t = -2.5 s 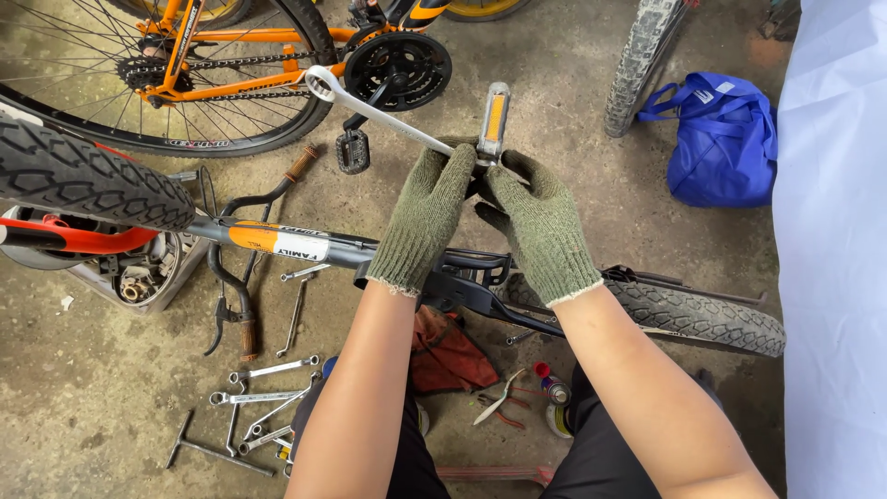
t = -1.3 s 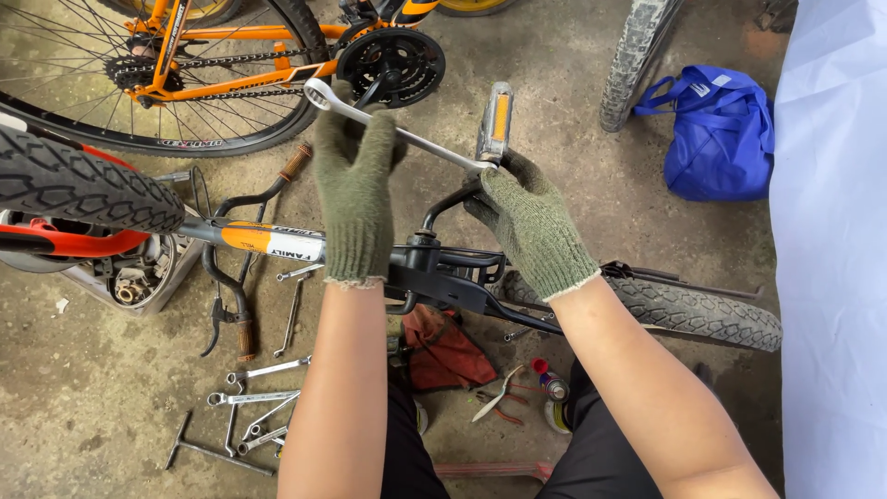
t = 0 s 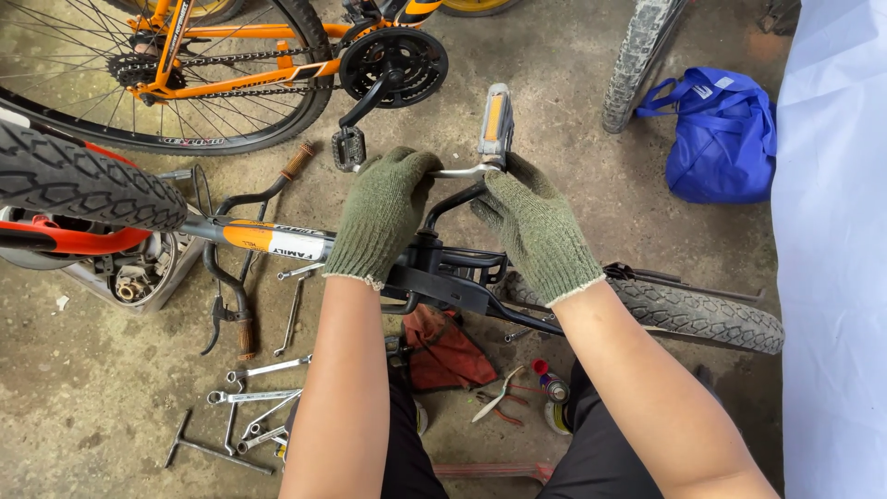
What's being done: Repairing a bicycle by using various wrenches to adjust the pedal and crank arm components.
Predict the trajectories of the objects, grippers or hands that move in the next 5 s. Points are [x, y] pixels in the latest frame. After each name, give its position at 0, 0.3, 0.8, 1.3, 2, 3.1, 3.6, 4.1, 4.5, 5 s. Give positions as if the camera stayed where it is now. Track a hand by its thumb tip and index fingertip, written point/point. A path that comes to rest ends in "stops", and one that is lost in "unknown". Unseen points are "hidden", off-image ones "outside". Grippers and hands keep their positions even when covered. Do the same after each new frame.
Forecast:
silver combination wrench: [432, 173] [444, 179] [463, 172] [470, 167] [476, 166] [528, 177] [529, 154] [548, 128] [553, 131] [533, 110]
silver pedal with orange reflector: [496, 122] [496, 122] [496, 122] [496, 122] [496, 122] [467, 121] [460, 111] [447, 105] stops
left hand: [432, 179]/[438, 166] [437, 184]/[440, 165] [451, 188]/[452, 173] [456, 191]/[464, 180] [487, 192]/[464, 152] [480, 172]/[450, 125] [493, 176]/[491, 152] [487, 155]/[475, 147] [484, 166]/[466, 149] [486, 164]/[432, 90]
right hand: [513, 174]/[504, 161] [542, 164]/[503, 160] [512, 161]/[484, 165] [502, 184]/[497, 162] [482, 186]/[485, 158] [575, 210]/[544, 169] [545, 137]/[551, 124] [510, 156]/[594, 88] [493, 173]/[492, 137] [496, 170]/[492, 136]

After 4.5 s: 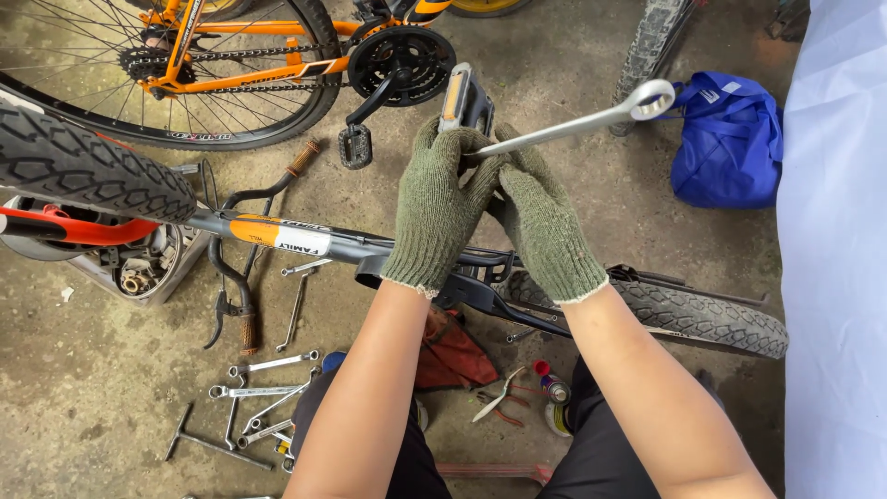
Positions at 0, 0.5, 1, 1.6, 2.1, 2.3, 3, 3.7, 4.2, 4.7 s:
silver combination wrench: [568, 128] [550, 107] [477, 84] [390, 95] [383, 113] [392, 126] [414, 130] [473, 153] stops
silver pedal with orange reflector: [464, 101] [466, 104] [478, 105] [490, 108] [492, 118] [493, 117] [497, 113] [487, 107] stops
left hand: [498, 162]/[481, 145] [499, 160]/[449, 84] [490, 156]/[447, 95] [453, 140]/[455, 115] [455, 131]/[427, 107] [458, 132]/[418, 113] [469, 139]/[445, 111] [472, 170]/[470, 128] [476, 188]/[480, 133] [487, 169]/[474, 153]
right hand: [506, 169]/[505, 134] [510, 166]/[507, 132] [493, 189]/[478, 126] [458, 187]/[489, 132] [474, 169]/[484, 149] [470, 162]/[484, 146] [475, 162]/[493, 145] [496, 175]/[500, 147] [494, 168]/[512, 155] [504, 177]/[511, 164]

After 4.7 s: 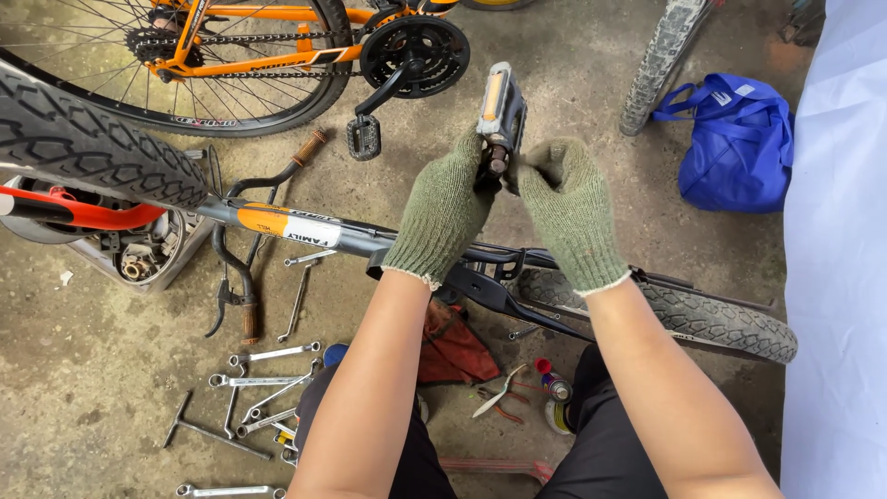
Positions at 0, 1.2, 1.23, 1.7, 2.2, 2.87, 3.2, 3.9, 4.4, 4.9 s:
silver combination wrench: [493, 150] [569, 169] [571, 167] [549, 98] [463, 72] [427, 111] [417, 120] [429, 140] [463, 171] hidden
silver pedal with orange reflector: [502, 107] [488, 107] [488, 107] [483, 100] [500, 88] [522, 111] [520, 114] [528, 123] [536, 132] [528, 119]
left hand: [503, 166]/[490, 149] [502, 173]/[454, 83] [504, 173]/[455, 84] [511, 155]/[459, 79] [500, 135]/[487, 111] [491, 130]/[493, 124] [473, 124]/[461, 110] [444, 120]/[408, 116] [494, 163]/[482, 123] [509, 189]/[516, 124]
right hand: [520, 176]/[527, 162] [657, 172]/[602, 140] [666, 166]/[601, 140] [522, 173]/[525, 92] [498, 187]/[492, 110] [481, 172]/[513, 123] [490, 167]/[522, 126] [523, 153]/[528, 129] [512, 145]/[550, 126] [527, 134]/[533, 115]

